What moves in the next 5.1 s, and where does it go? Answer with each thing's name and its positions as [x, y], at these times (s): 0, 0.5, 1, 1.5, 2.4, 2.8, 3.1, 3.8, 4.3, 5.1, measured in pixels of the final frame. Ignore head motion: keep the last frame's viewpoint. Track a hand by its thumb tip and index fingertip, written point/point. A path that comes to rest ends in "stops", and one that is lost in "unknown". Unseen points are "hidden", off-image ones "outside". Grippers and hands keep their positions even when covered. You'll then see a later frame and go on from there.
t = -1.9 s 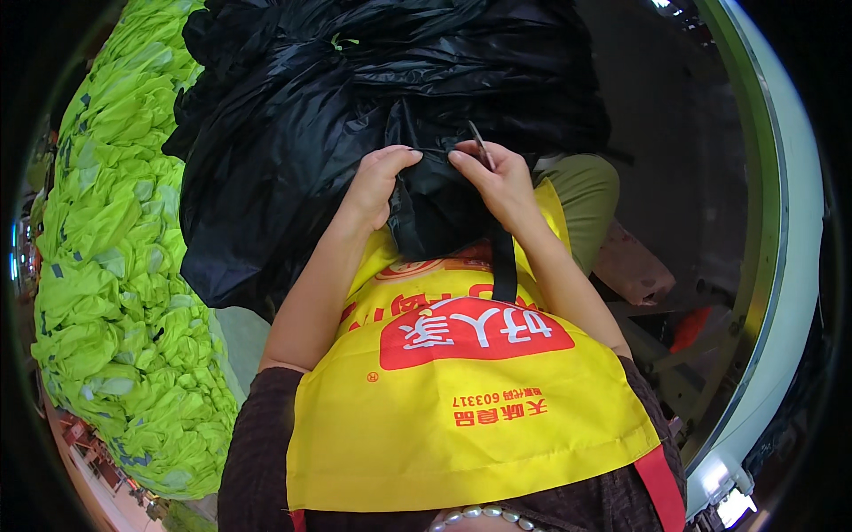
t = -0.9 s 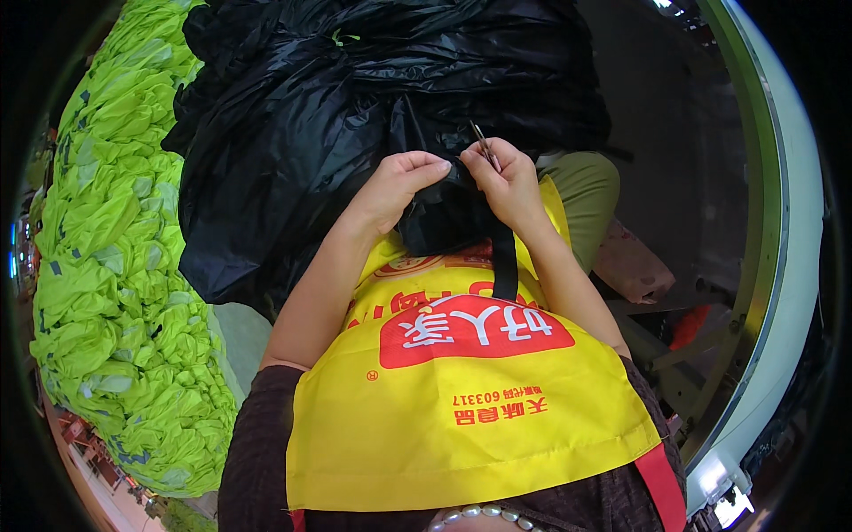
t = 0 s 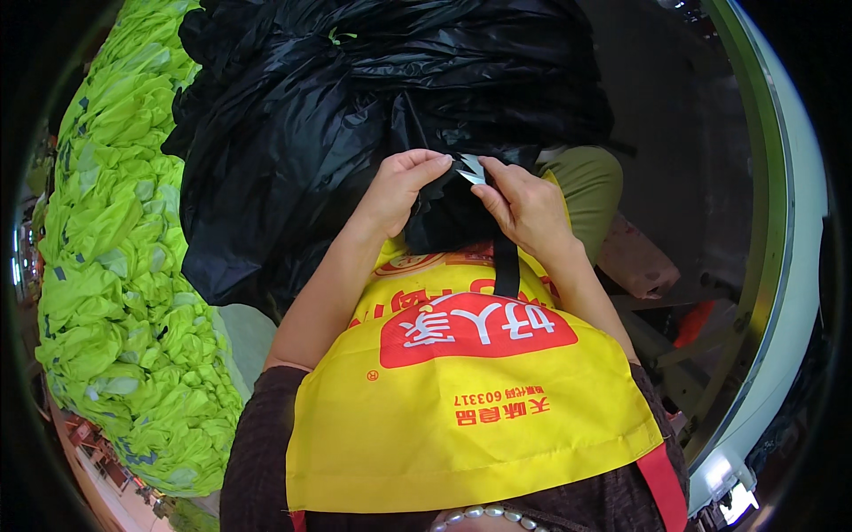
small metal thread snips: [478, 173] [474, 169] [483, 163] [476, 192] [475, 189] [539, 174] [501, 168] [494, 158] [512, 145] [519, 137]
black nylon garment: [446, 203] [447, 206] [454, 204] [438, 204] [440, 206] [450, 199] [429, 192] [437, 199] [450, 187] [457, 201]
left hand: [444, 159]/[453, 161] [447, 163]/[456, 163] [451, 168]/[458, 159] [437, 154]/[440, 151] [441, 158]/[442, 156] [398, 134]/[403, 135] [401, 134]/[378, 100] [445, 155]/[442, 157] [419, 144]/[425, 153] [444, 156]/[445, 163]
right hand: [480, 187]/[486, 163] [476, 182]/[485, 172] [497, 168]/[499, 170] [485, 176]/[469, 204] [486, 168]/[476, 188] [515, 177]/[531, 166] [491, 183]/[487, 176] [479, 169]/[482, 161] [493, 155]/[495, 154] [491, 153]/[489, 160]

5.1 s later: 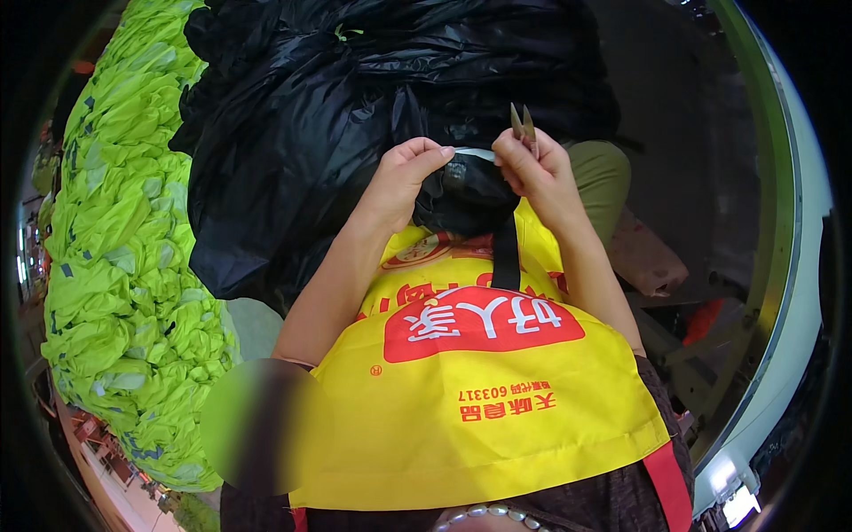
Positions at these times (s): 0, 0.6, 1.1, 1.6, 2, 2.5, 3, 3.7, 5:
small metal thread snips: [524, 130] [488, 172] [495, 166] [526, 158] [588, 154] [619, 168] [619, 181] [499, 171] [562, 169]
black nylon garment: [463, 194] [457, 200] [460, 199] [280, 190] [308, 221] hidden hidden hidden hidden
black nylon garment: hidden hidden hidden hidden hidden hidden [532, 54] [404, 242] [461, 185]
left hand: [450, 150]/[451, 157] [449, 149]/[450, 156] [450, 152]/[454, 158] [215, 161]/[222, 179] [376, 233]/[372, 236] [462, 207]/[456, 207] [510, 47]/[510, 39] [347, 159]/[352, 193] [324, 239]/[298, 191]
right hand: [497, 146]/[495, 154] [491, 185]/[498, 167] [497, 164]/[497, 155] [515, 162]/[522, 166] [580, 153]/[583, 154] [612, 164]/[613, 170] [612, 167]/[613, 172] [500, 172]/[466, 174] [543, 166]/[528, 163]

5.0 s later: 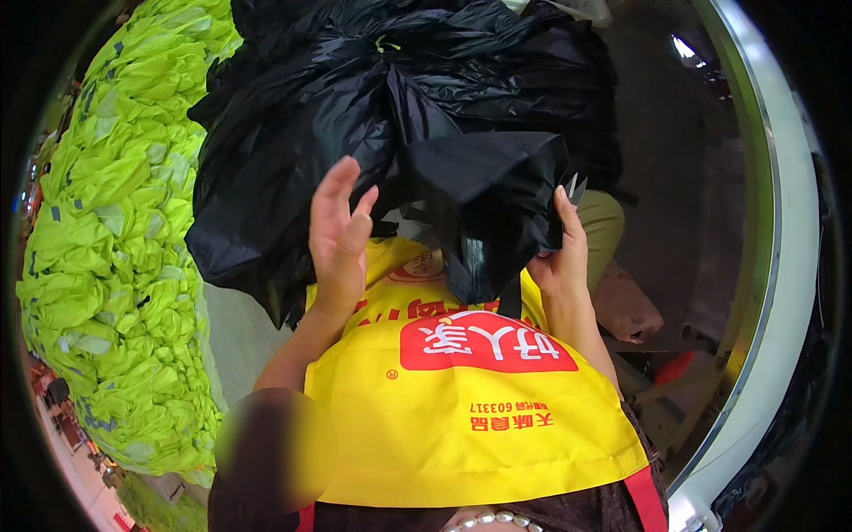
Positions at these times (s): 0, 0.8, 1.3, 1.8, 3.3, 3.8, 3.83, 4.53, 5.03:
small metal thread snips: [571, 196] [536, 238] [536, 210] [583, 193] [566, 227] [520, 206] [519, 206] [512, 204] [587, 186]
black nylon garment: [487, 197] [441, 209] [483, 218] [477, 209] [485, 228] [474, 235] [474, 235] [468, 245] [263, 226]
left hand: [374, 216]/[358, 170] [371, 183]/[368, 164] [475, 249]/[480, 185] [436, 149]/[447, 151] [461, 170]/[487, 185] [464, 175]/[485, 186] [464, 176]/[485, 187] [462, 185]/[478, 192] [176, 217]/[185, 213]
right hand: [556, 191]/[545, 187] [521, 255]/[525, 229] [536, 213]/[538, 193] [553, 207]/[553, 198] [545, 257]/[541, 237] [519, 220]/[528, 193] [517, 220]/[526, 193] [494, 206]/[504, 190] [574, 184]/[571, 182]

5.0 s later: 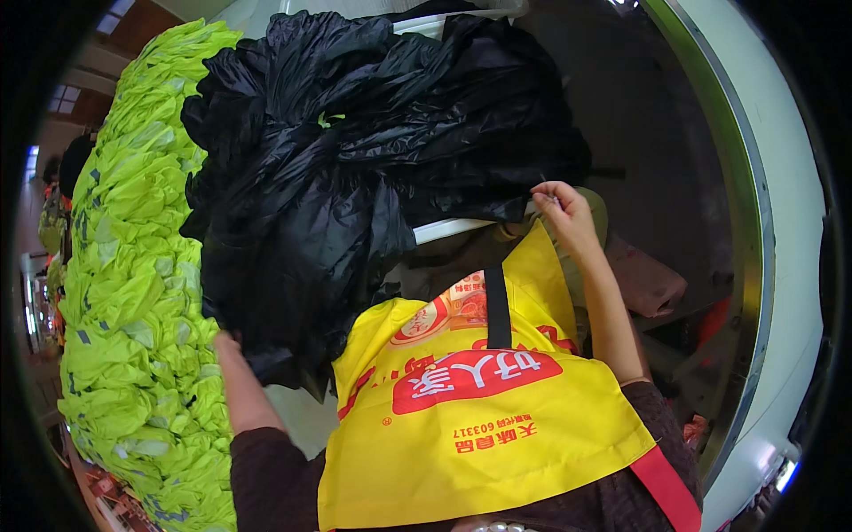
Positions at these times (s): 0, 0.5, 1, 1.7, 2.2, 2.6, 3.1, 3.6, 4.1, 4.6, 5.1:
small metal thread snips: [550, 196] [568, 200] [586, 208] [587, 206] [588, 199] [569, 199] [536, 199] [570, 246] [561, 226] [571, 216] [542, 233]
black nylon garment: [280, 313] [298, 268] hidden hidden hidden hidden hidden hidden hidden hidden hidden
black nylon garment: hidden hidden [443, 118] [422, 153] [489, 116] [510, 222] [496, 193] [447, 225] [442, 239] [470, 245] [470, 261]
left hand: [198, 323]/[205, 317] [252, 255]/[208, 239] [368, 123]/[356, 121] [348, 216]/[349, 211] [474, 165]/[464, 151] [463, 284]/[457, 279] [509, 233]/[489, 192] [357, 212]/[363, 199] [340, 224]/[344, 209] [404, 266]/[382, 203] [437, 191]/[438, 205]
right hand: [536, 198]/[534, 196] [568, 202]/[572, 193] [575, 200]/[575, 200] [575, 197]/[575, 199] [579, 188]/[576, 189] [554, 181]/[546, 183] [503, 201]/[509, 205] [544, 251]/[548, 234] [534, 234]/[533, 231] [541, 229]/[541, 221] [518, 247]/[520, 238]

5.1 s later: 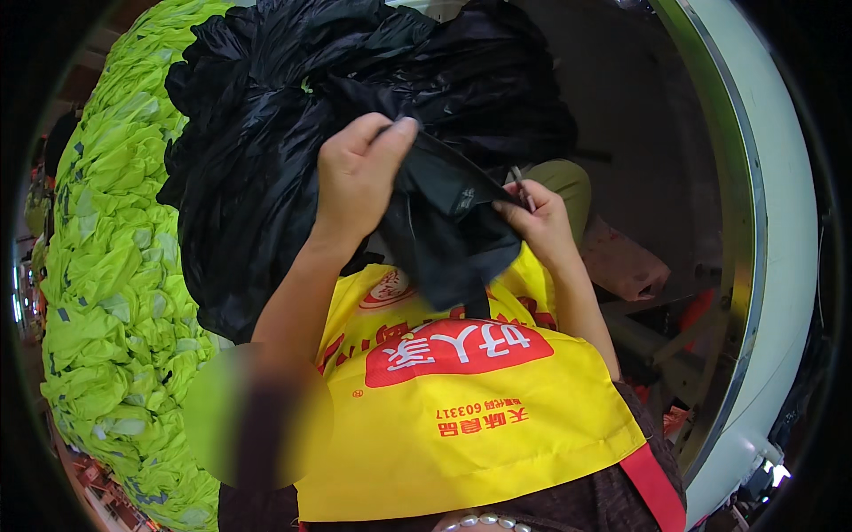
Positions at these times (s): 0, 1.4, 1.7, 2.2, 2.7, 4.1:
small metal thread snips: [523, 192] [499, 220] [500, 242] [501, 203] [501, 212] [558, 153]
black nylon garment: [446, 213] [442, 245] [442, 237] [450, 247] [451, 248] [144, 213]
left hand: [411, 133]/[412, 148] [453, 193]/[465, 203] [446, 189]/[461, 198] [444, 193]/[461, 203] [448, 190]/[462, 198] [113, 260]/[112, 252]
right hand: [498, 206]/[500, 197] [492, 216]/[490, 201] [494, 237]/[498, 224] [500, 215]/[497, 202] [497, 229]/[503, 198] [544, 156]/[539, 166]

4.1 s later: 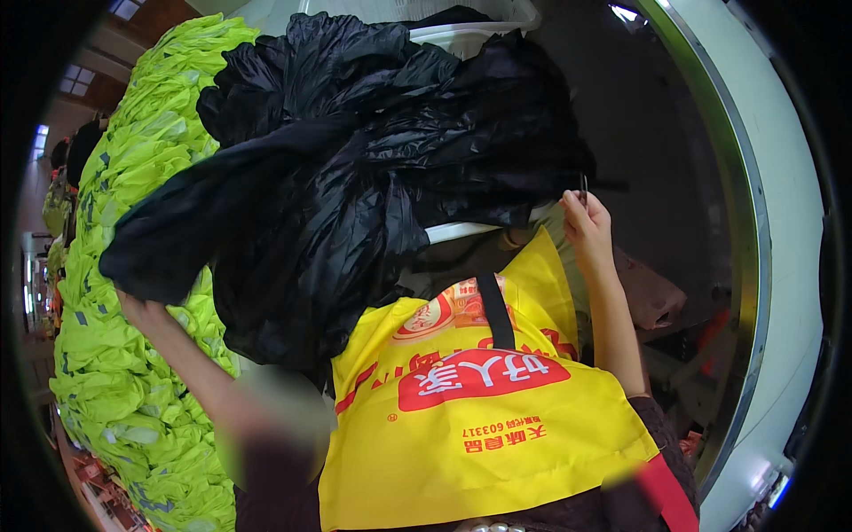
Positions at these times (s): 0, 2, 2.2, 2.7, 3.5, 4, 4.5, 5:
small metal thread snips: [583, 193] [482, 210] [443, 240] [477, 180] [489, 227] [400, 251] [423, 183] [477, 190]
black nylon garment: [180, 226] [223, 209] stops
black nylon garment: hidden [397, 232] [383, 237] [430, 221] [400, 217] [424, 207] [389, 228] [410, 236]
left hand: [148, 267]/[147, 259] [300, 208]/[326, 223] [302, 208]/[324, 213] [428, 243]/[391, 204] [304, 202]/[319, 205] [424, 277]/[397, 264] [356, 231]/[353, 211] [359, 207]/[370, 220]
right hand: [570, 196]/[566, 205] [480, 218]/[479, 217] [426, 254]/[443, 244] [463, 192]/[458, 189] [454, 243]/[454, 224] [409, 249]/[401, 238] [413, 202]/[405, 175] [465, 199]/[472, 209]

